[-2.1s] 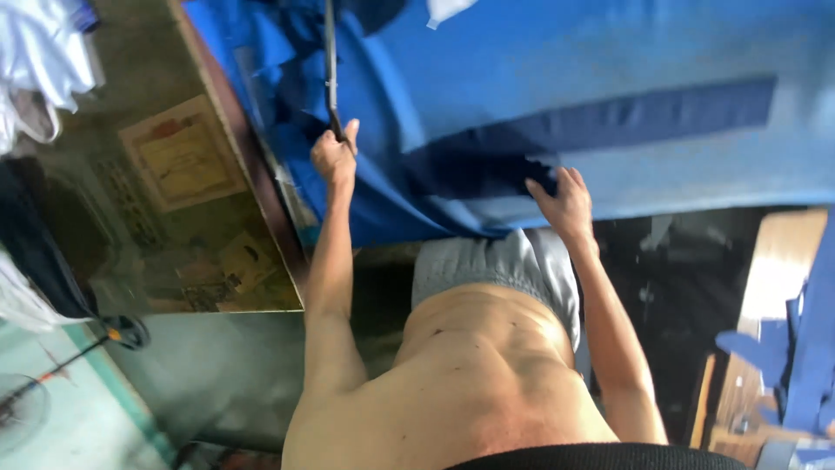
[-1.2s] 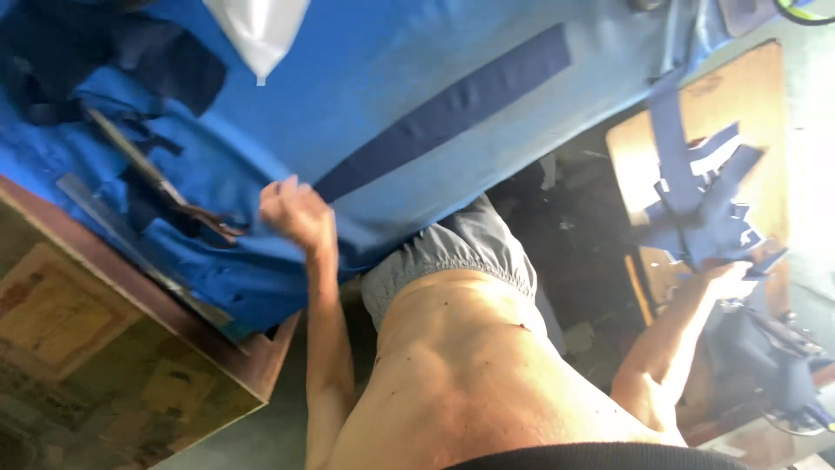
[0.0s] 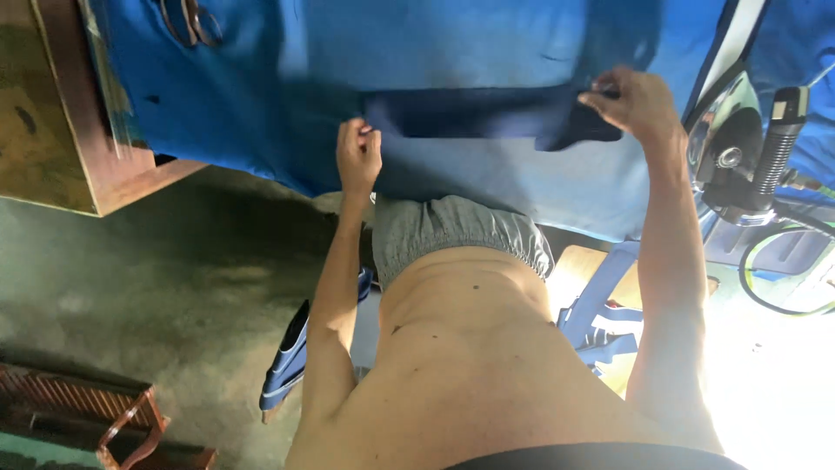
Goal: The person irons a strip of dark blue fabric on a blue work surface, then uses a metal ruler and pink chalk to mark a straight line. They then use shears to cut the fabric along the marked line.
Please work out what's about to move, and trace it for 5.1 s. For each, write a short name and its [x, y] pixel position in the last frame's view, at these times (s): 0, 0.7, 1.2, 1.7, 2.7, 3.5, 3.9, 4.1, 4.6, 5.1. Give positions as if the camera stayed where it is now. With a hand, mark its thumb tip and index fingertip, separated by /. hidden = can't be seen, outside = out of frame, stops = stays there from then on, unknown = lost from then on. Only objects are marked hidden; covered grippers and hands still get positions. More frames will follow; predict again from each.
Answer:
long dark blue fabric strip: [489, 112] [508, 104] [361, 118] stops
steam iron with green hose: [744, 146] [744, 146] [744, 146] [744, 146] [493, 123] [404, 117] [408, 116] [401, 118] [388, 112] [388, 110]
metal ruler: [107, 78] [107, 78] [107, 78] [107, 78] [107, 78] [107, 78] [107, 78] [107, 78] [107, 78] [86, 18]
left hand: [372, 128]/[370, 129] [409, 137]/[416, 114] [388, 148]/[390, 126] [363, 127]/[327, 100] [352, 110]/[301, 86] [160, 142]/[184, 162] [155, 147]/[138, 153] [225, 127]/[212, 112] [106, 67]/[93, 63] [95, 60]/[83, 44]
right hand: [582, 97]/[596, 86] [626, 97]/[640, 99] [627, 115]/[657, 93] [747, 119]/[802, 134] [476, 160]/[506, 144] [412, 145]/[424, 130] [411, 146]/[423, 125] [403, 154]/[412, 130] [382, 142]/[389, 132] [375, 130]/[379, 125]

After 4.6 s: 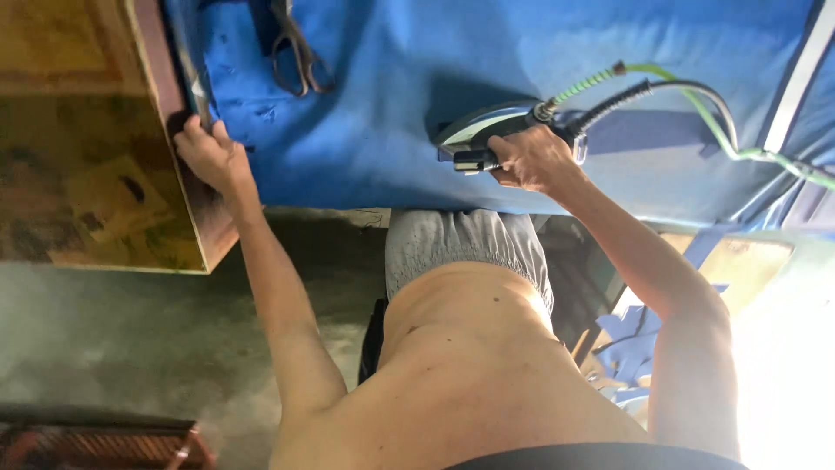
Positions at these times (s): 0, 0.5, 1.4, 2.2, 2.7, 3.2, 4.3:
steam iron with green hose: [506, 136] [507, 134] [633, 147] [569, 134] [571, 126] [554, 134] [655, 133]
metal ruler: [190, 72] [229, 85] [387, 121] [399, 82] stops
left hand: [215, 123]/[203, 121] [249, 125]/[237, 111] [452, 137]/[412, 110] unknown
right hand: [499, 165]/[509, 155] [496, 154]/[498, 150] [614, 173]/[637, 171] [554, 176]/[565, 164] [544, 165]/[558, 154] [532, 171]/[551, 159] [650, 151]/[658, 152]

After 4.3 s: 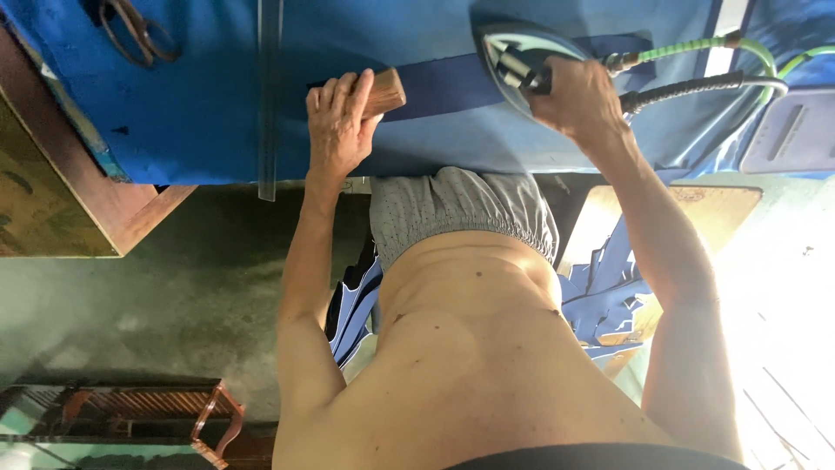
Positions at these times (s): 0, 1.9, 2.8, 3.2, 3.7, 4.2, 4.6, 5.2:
steam iron with green hose: [538, 72] [815, 151] outside outside hidden hidden hidden hidden
metal ruler: [269, 91] [269, 91] [292, 33] [304, 3] outside [333, 51] [426, 108] [464, 112]
wooden block: [369, 94] [731, 63] hidden hidden hidden hidden outside outside
pink tailor's chalk: hidden outside outside outside outside [545, 36] [405, 259] [421, 247]
left hand: [381, 111]/[370, 72] [707, 75]/[768, 69] outside [302, 40]/[271, 25] [277, 52]/[257, 55] [305, 87]/[308, 81] [395, 110]/[396, 100] [433, 101]/[473, 100]
right hand: [537, 95]/[547, 95] outside outside [766, 47]/[819, 33] unknown

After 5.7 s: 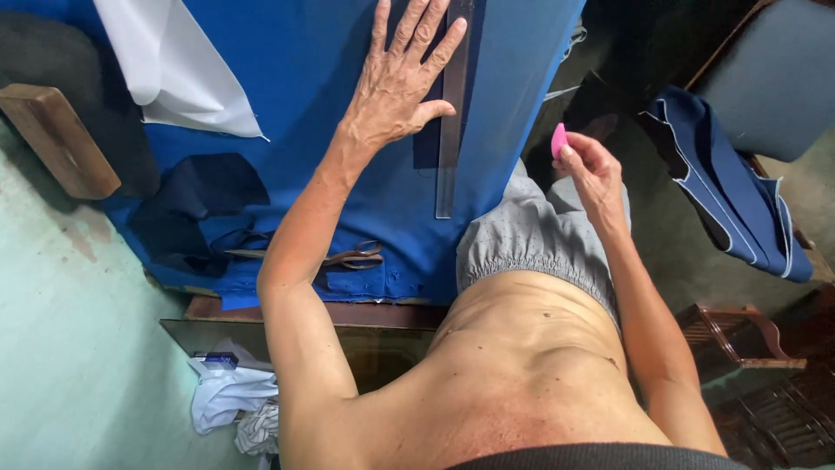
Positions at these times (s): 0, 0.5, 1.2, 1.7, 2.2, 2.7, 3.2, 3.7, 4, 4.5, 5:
metal ruler: [453, 91] [447, 94] [451, 80] [453, 86] [457, 49] [455, 36] [449, 70] [449, 83] [457, 41] [457, 41] [459, 24]
pink tailor's chalk: [560, 140] [541, 119] [520, 92] [518, 86] outside outside [481, 82] [472, 172] [505, 107] [404, 59] [397, 22]
left hand: [457, 106]/[467, 21] [452, 104]/[463, 20] [454, 110]/[466, 20] [455, 108]/[466, 19] [454, 107]/[466, 11] [454, 108]/[467, 7] [453, 103]/[465, 11] [455, 100]/[465, 16] [459, 92]/[460, 47] [408, 61]/[415, 38] [402, 35]/[392, 15]
right hand: [565, 149]/[563, 135] [548, 128]/[548, 109] [524, 109]/[527, 84] [522, 100]/[524, 78] outside outside unknown

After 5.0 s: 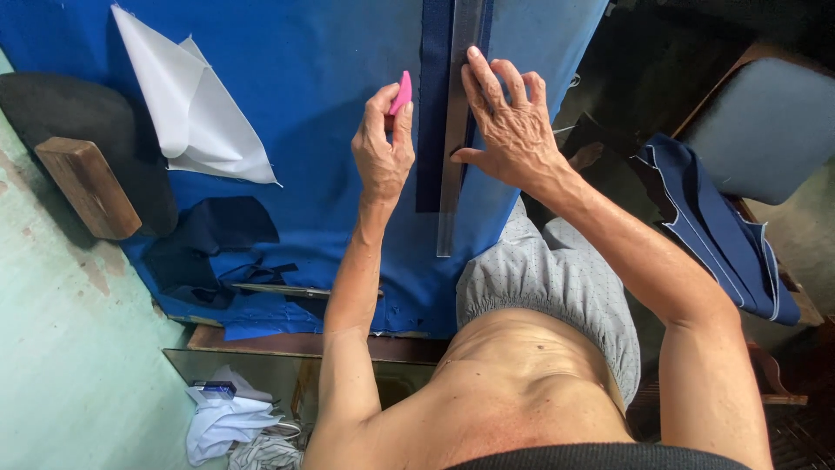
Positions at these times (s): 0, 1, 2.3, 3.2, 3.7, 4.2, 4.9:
metal ruler: [457, 111] [454, 140] [458, 134] [460, 106] [454, 143] [447, 153] [430, 131]
pink tailor's chalk: [402, 93] [429, 71] [432, 63] [446, 21] hidden hidden [381, 174]
left hand: [406, 106]/[397, 89] [431, 74]/[430, 55] [435, 70]/[434, 49] [444, 50]/[439, 21] unknown
right hand: [458, 158]/[466, 67] [455, 155]/[468, 68] [458, 155]/[469, 65] [459, 155]/[469, 62] [456, 154]/[468, 64] [455, 154]/[466, 65] [440, 156]/[438, 68]

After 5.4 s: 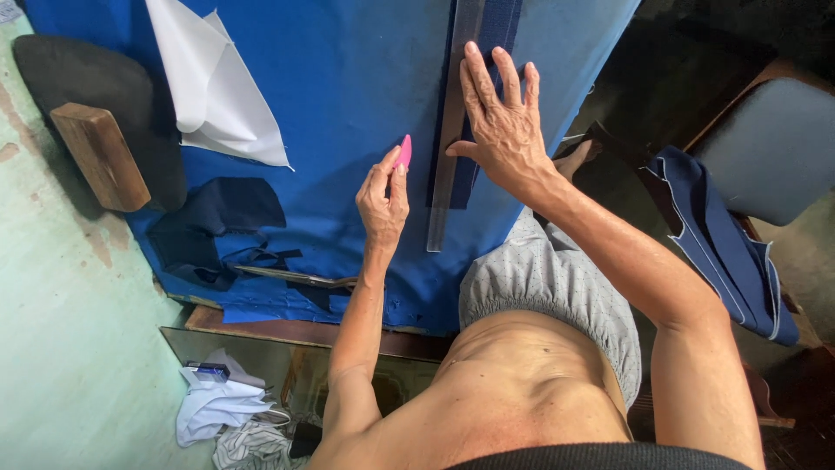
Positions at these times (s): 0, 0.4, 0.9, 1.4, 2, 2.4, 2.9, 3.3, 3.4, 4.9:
metal ruler: [451, 111] [450, 115] [445, 137] [440, 144] [448, 109] [446, 128] [444, 146] [443, 143] [443, 142] [443, 149]
pink tailor's chalk: [403, 151] [402, 142] [407, 128] [406, 126] [415, 110] [419, 75] [415, 80] [417, 77] [419, 76] hidden
left hand: [400, 168]/[399, 150] [399, 158]/[397, 139] [403, 146]/[402, 127] [404, 142]/[401, 124] [411, 129]/[410, 109] [415, 98]/[412, 75] [419, 84]/[415, 65] stops

